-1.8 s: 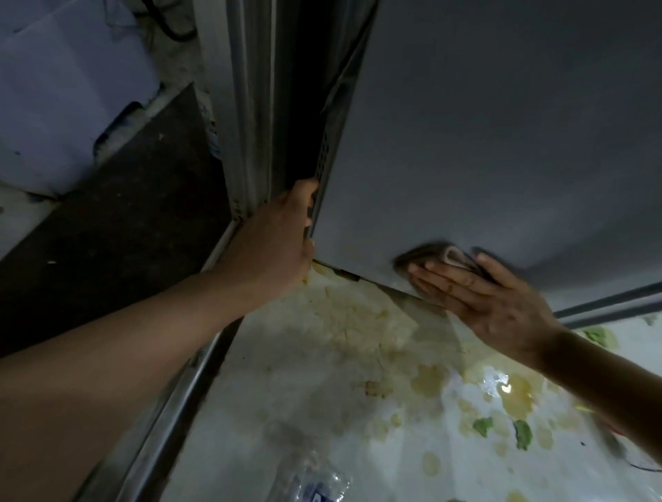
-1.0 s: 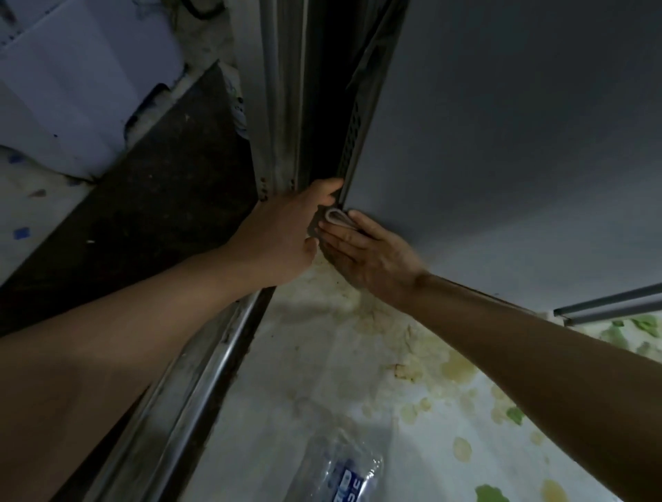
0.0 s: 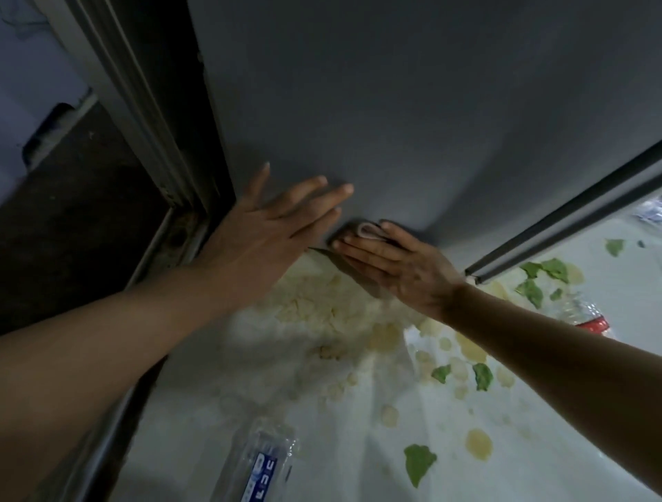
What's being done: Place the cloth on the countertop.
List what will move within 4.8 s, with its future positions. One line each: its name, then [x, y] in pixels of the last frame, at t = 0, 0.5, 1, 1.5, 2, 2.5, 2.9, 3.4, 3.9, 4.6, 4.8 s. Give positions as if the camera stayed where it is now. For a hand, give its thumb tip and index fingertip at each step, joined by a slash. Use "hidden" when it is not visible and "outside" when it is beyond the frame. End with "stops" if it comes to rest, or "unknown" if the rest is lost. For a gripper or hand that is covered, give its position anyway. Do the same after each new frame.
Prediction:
brown cleaning cloth: [364, 232] [468, 254] [506, 265] [561, 280] [487, 280] [511, 270] outside outside hidden hidden hidden
left hand: [274, 239]/[326, 202] [344, 242]/[386, 214] [352, 235]/[404, 205] [378, 248]/[400, 219] [436, 244]/[474, 228] [469, 216]/[495, 201] [642, 91]/outside unknown
right hand: [395, 256]/[350, 248] [500, 284]/[453, 269] unknown

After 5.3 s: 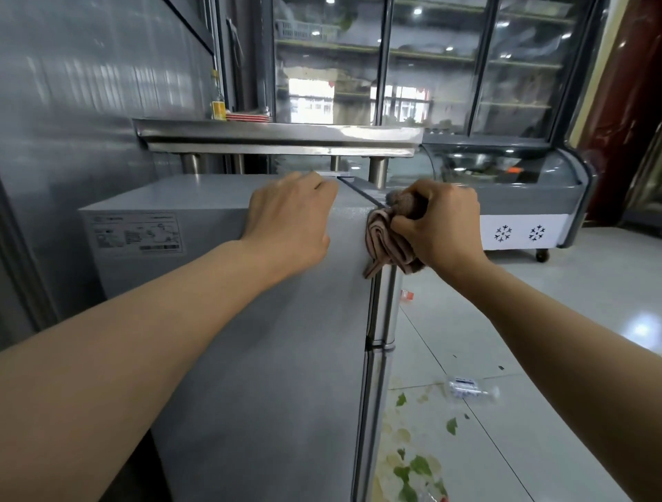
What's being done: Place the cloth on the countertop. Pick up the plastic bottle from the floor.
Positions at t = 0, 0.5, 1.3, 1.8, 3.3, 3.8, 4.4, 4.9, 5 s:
brown cleaning cloth: [391, 234] [399, 211] outside outside [369, 98] [369, 98] hidden hidden hidden
left hand: [319, 220]/[324, 200] [322, 200]/[325, 196] outside outside outside/[324, 6] outside/[286, 22] outside outside outside
right hand: [399, 215]/[400, 203] [417, 191]/[406, 190] outside outside [404, 34]/[379, 32] [524, 30]/[421, 57] outside/[409, 413] outside outside

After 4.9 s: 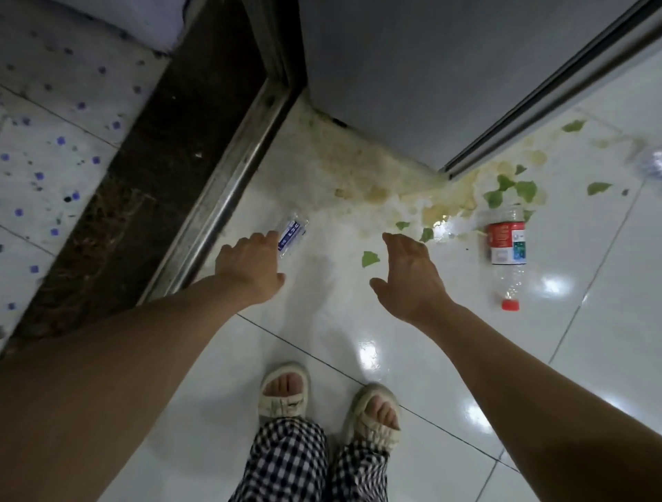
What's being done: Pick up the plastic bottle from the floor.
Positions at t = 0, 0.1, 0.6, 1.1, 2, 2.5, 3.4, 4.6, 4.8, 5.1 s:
clear plastic bottle with blue label: [291, 236] [291, 236] [296, 240] [381, 260] [470, 264] [461, 254] hidden hidden hidden hidden
left hand: [284, 269]/[274, 234] [288, 267]/[273, 236] [296, 258]/[278, 239] [377, 282]/[358, 253] [469, 282]/[448, 254] [460, 273]/[442, 245] unknown
right hand: [372, 276]/[387, 231] [364, 275]/[378, 230] [363, 281]/[376, 243] [476, 317]/[507, 277] [511, 292]/[539, 267] [499, 278]/[529, 267] unknown

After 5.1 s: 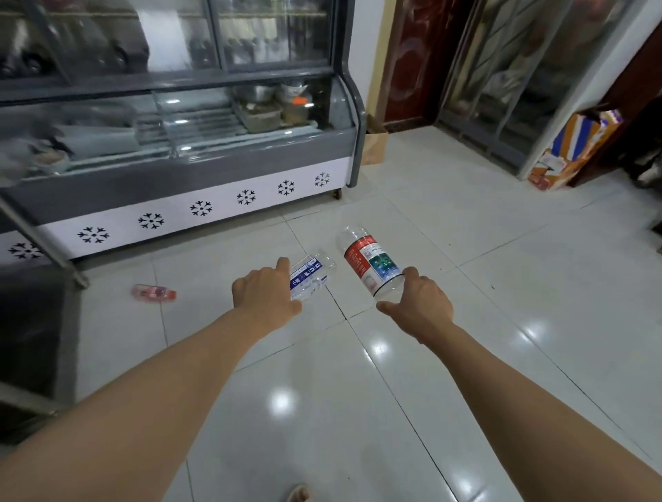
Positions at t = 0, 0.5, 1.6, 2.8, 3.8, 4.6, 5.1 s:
clear plastic bottle with blue label: [307, 276] [225, 230] [122, 269] [163, 303] stops
clear bottle with red label and red cap: [373, 266] [279, 211] [152, 234] [174, 283] [179, 286] stops
clear plastic bottle with blue label: [188, 407] [188, 407] [188, 407] hidden [179, 409] [163, 361] [158, 333]
left hand: [296, 298]/[284, 267] [221, 246]/[203, 228] [133, 269]/[113, 278] [172, 301]/[161, 312] [196, 392]/[187, 413] [174, 350]/[163, 365] [169, 328]/[158, 339]
right hand: [378, 302]/[405, 275] [288, 233]/[303, 212] [164, 243]/[171, 232] [184, 292]/[185, 281] [195, 359]/[180, 357] [189, 320]/[177, 314] [172, 311]/[169, 294]

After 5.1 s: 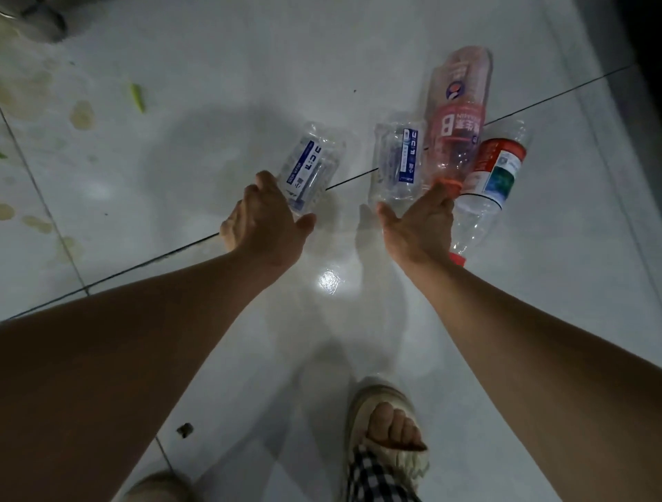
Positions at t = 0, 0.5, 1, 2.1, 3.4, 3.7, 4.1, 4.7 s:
clear plastic bottle with blue label: [399, 166] [420, 139] hidden hidden hidden hidden hidden hidden
clear plastic bottle with blue label: [308, 171] [293, 127] hidden hidden hidden hidden hidden hidden
left hand: [313, 211]/[272, 182] [301, 180]/[243, 139] unknown
right hand: [379, 200]/[444, 175] [394, 186]/[451, 171] unknown

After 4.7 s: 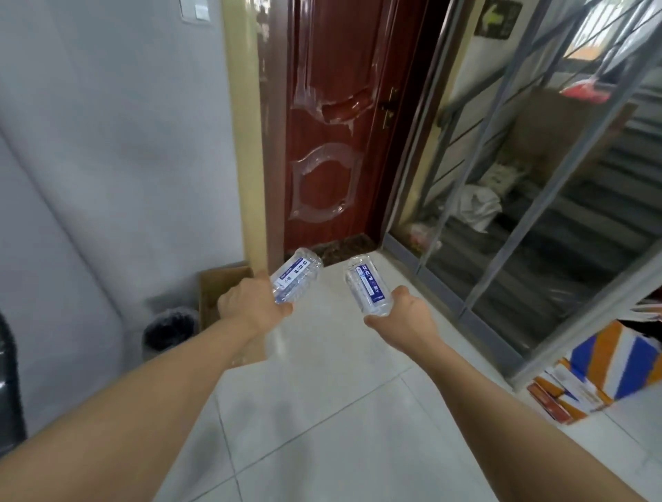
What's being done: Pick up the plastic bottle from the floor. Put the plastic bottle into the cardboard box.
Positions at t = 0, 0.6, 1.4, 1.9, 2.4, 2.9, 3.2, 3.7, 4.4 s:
clear plastic bottle with blue label: [368, 287] [342, 196] [254, 193] [220, 216] [230, 266] [229, 303] stops
clear plastic bottle with blue label: [294, 276] [294, 212] [224, 225] [212, 253] [231, 295] [228, 328] [231, 323] [227, 338] [227, 338]
left hand: [290, 302]/[268, 285] [303, 221]/[283, 217] [240, 218]/[218, 224] [226, 235]/[216, 250] [237, 279]/[235, 294] [236, 317]/[232, 331] [236, 314]/[230, 323] [221, 284]/[208, 290] [233, 232]/[212, 238]
right hand: [365, 315]/[390, 299] [345, 213]/[355, 204] [264, 202]/[265, 195] [231, 219]/[227, 216] [239, 268]/[235, 267] [236, 305]/[233, 302] [242, 302]/[237, 304] [227, 271]/[209, 273] [218, 212]/[193, 215]

